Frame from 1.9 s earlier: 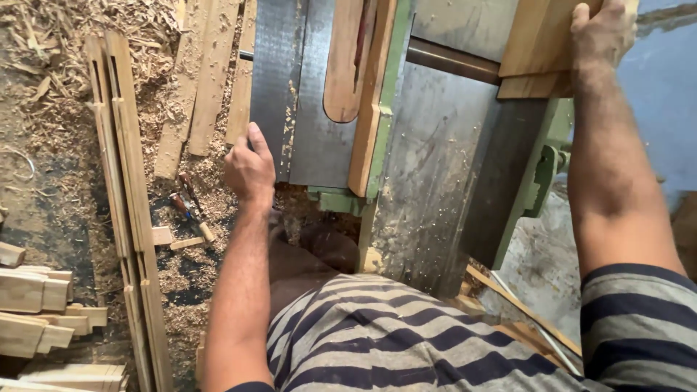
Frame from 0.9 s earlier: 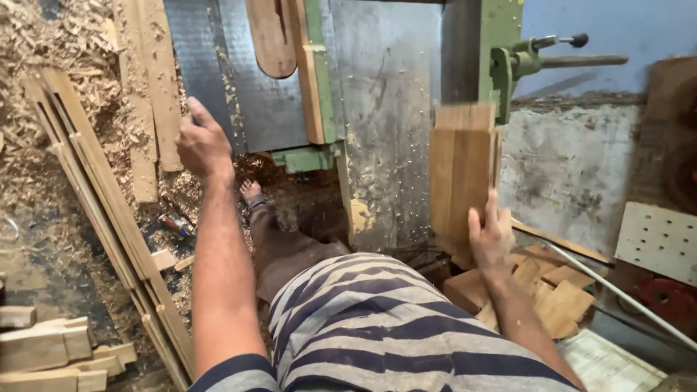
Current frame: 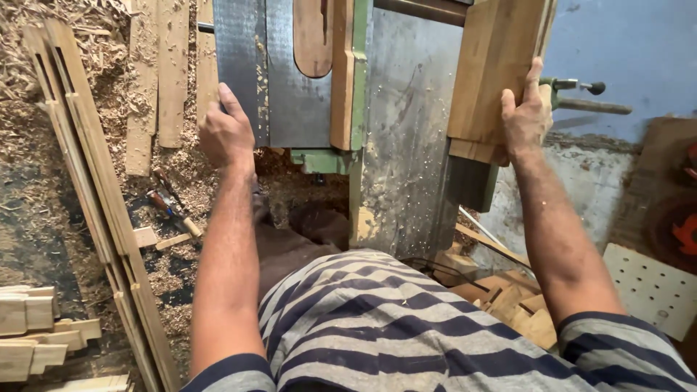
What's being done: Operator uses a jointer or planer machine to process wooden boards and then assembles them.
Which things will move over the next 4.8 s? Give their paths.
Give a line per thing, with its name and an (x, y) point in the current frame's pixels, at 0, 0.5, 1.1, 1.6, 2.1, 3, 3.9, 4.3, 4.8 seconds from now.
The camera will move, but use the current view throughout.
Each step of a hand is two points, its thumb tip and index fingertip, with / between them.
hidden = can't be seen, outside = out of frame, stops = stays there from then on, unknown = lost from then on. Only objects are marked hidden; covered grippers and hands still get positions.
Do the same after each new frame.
wide wooden board with tenoned ends: (499, 68) (496, 61) (501, 54) outside (504, 76) (501, 245) (493, 101) (498, 71) (503, 20)
left hand: (221, 88)/(230, 111) (221, 89)/(229, 111) (223, 89)/(231, 116) (226, 91)/(232, 112) (222, 96)/(224, 115) (487, 215)/(476, 198) (249, 91)/(211, 90) (248, 89)/(211, 89) (246, 92)/(205, 93)
right hand: (505, 95)/(542, 57) (507, 87)/(544, 49) (511, 82)/(545, 44) outside unknown

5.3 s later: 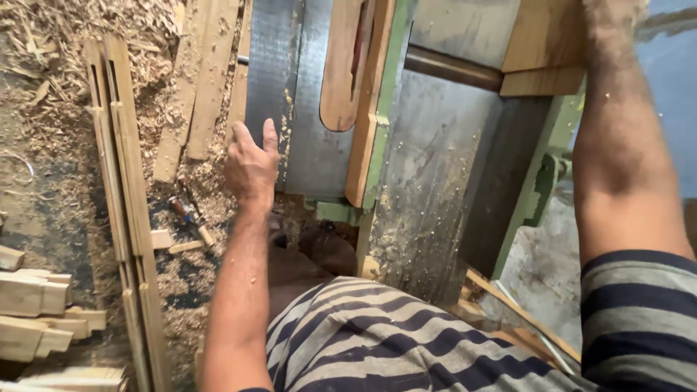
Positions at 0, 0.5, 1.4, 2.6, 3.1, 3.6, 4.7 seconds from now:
wide wooden board with tenoned ends: (552, 27) (517, 199) (516, 149) (525, 116) (539, 56) (554, 9) (489, 289)
left hand: (268, 121)/(242, 129) (268, 114)/(244, 122) (265, 115)/(243, 121) (267, 115)/(237, 116) (266, 115)/(236, 116) (264, 120)/(236, 129) (444, 265)/(459, 267)
right hand: (575, 8)/outside (522, 222)/(565, 198) (528, 158)/(574, 130) (540, 123)/(590, 89) (572, 36)/(603, 20) outside (483, 342)/(491, 312)

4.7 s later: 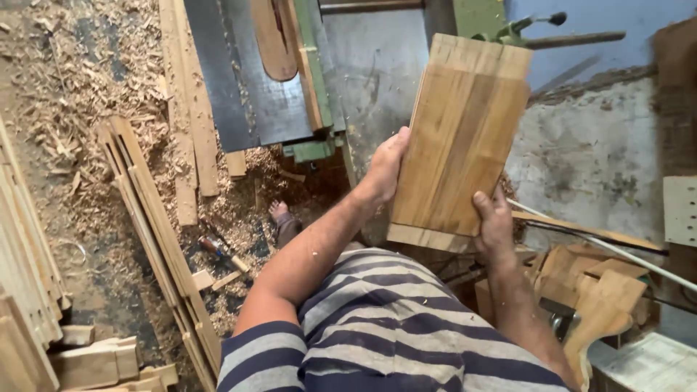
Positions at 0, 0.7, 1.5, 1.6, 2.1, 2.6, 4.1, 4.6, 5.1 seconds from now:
wide wooden board with tenoned ends: (460, 144) (452, 147) (445, 88) (446, 81) (440, 58) (437, 46) outside hidden hidden
left hand: (408, 133)/(426, 137) (398, 145)/(409, 139) (223, 100)/(200, 101) (224, 100)/(202, 102) (226, 102)/(209, 106) (227, 102)/(204, 107) (232, 101)/(211, 106) (237, 100)/(228, 112) (238, 96)/(218, 105)
right hand: (477, 194)/(479, 173) (473, 187)/(484, 159) (459, 109)/(479, 72) (460, 97)/(480, 59) (460, 61)/(477, 20) (459, 42)/outside outside unknown

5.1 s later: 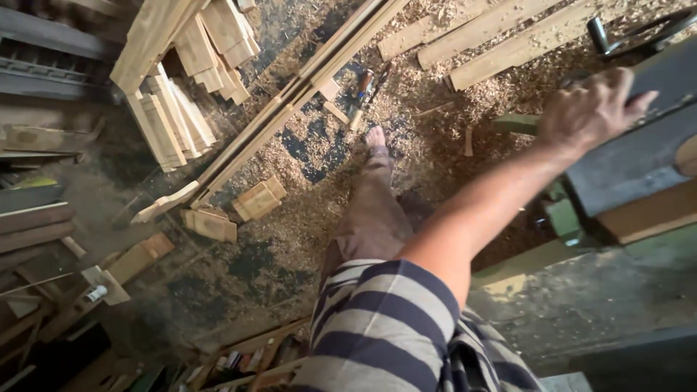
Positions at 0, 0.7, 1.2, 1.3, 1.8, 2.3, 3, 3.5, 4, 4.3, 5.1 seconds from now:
wide wooden board with tenoned ends: hidden (369, 136) (316, 105) (312, 104) (309, 93) (313, 97) (311, 96) (311, 97) (318, 101) (304, 99) (299, 89)
left hand: (652, 98)/(620, 68) (329, 127)/(351, 117) (307, 110)/(282, 102) (301, 110)/(276, 101) (295, 113)/(297, 113) (297, 108)/(306, 110) (298, 106)/(304, 107) (297, 108)/(302, 108) (295, 107)/(304, 108) (292, 109)/(302, 113) (292, 104)/(301, 108)
right hand: (681, 325)/(691, 315) (388, 161)/(399, 145) (345, 118)/(339, 129) (338, 112)/(335, 126) (317, 93)/(337, 94) (315, 84)/(326, 89) (310, 82)/(325, 83) (309, 83)/(324, 86) (326, 85)/(347, 81) (309, 89)/(327, 92) (306, 85)/(320, 92)

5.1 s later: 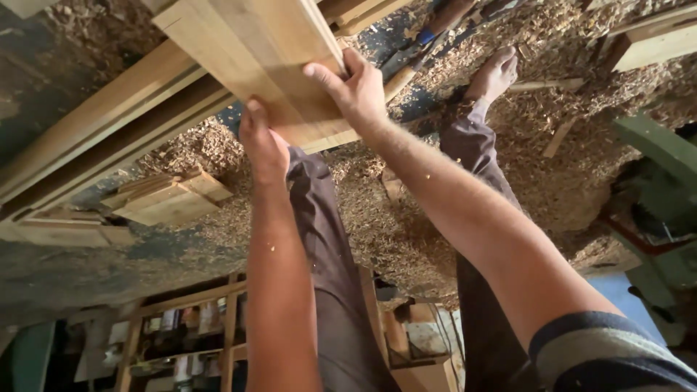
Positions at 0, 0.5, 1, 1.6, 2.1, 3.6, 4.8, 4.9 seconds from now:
wide wooden board with tenoned ends: (267, 54) (273, 49) (275, 63) outside outside outside outside outside
left hand: (251, 101)/(263, 88) (253, 100)/(261, 86) (256, 109)/(258, 96) outside outside outside outside outside
right hand: (308, 73)/(332, 75) (312, 67)/(337, 71) (315, 77)/(332, 72) outside outside outside outside outside

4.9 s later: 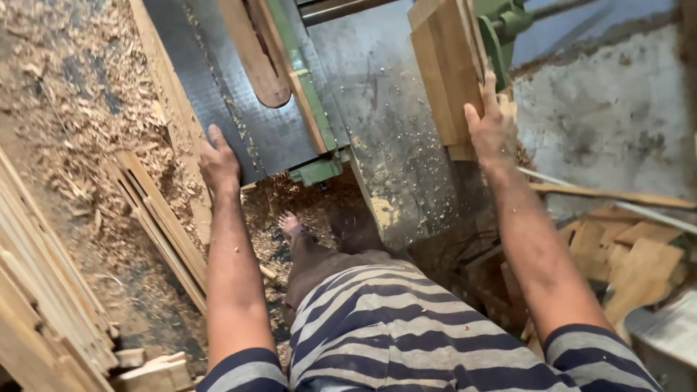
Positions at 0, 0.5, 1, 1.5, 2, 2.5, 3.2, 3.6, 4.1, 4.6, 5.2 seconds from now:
wide wooden board with tenoned ends: (452, 68) (444, 49) (441, 41) (441, 38) (437, 30) (432, 15) outside (364, 67) (297, 171) (227, 282) (238, 347)
left hand: (214, 127)/(209, 137) (211, 129)/(216, 144) (211, 131)/(212, 141) (211, 131)/(216, 142) (210, 130)/(206, 137) (211, 132)/(210, 141) (213, 129)/(213, 145) (215, 129)/(215, 147) (230, 120)/(229, 137) (206, 373)/(211, 323) (250, 362)/(255, 351)
right hand: (466, 109)/(491, 71) (460, 75)/(483, 31) (459, 64)/(481, 18) (460, 58)/(482, 12) (460, 47)/outside (453, 21)/outside outside unknown

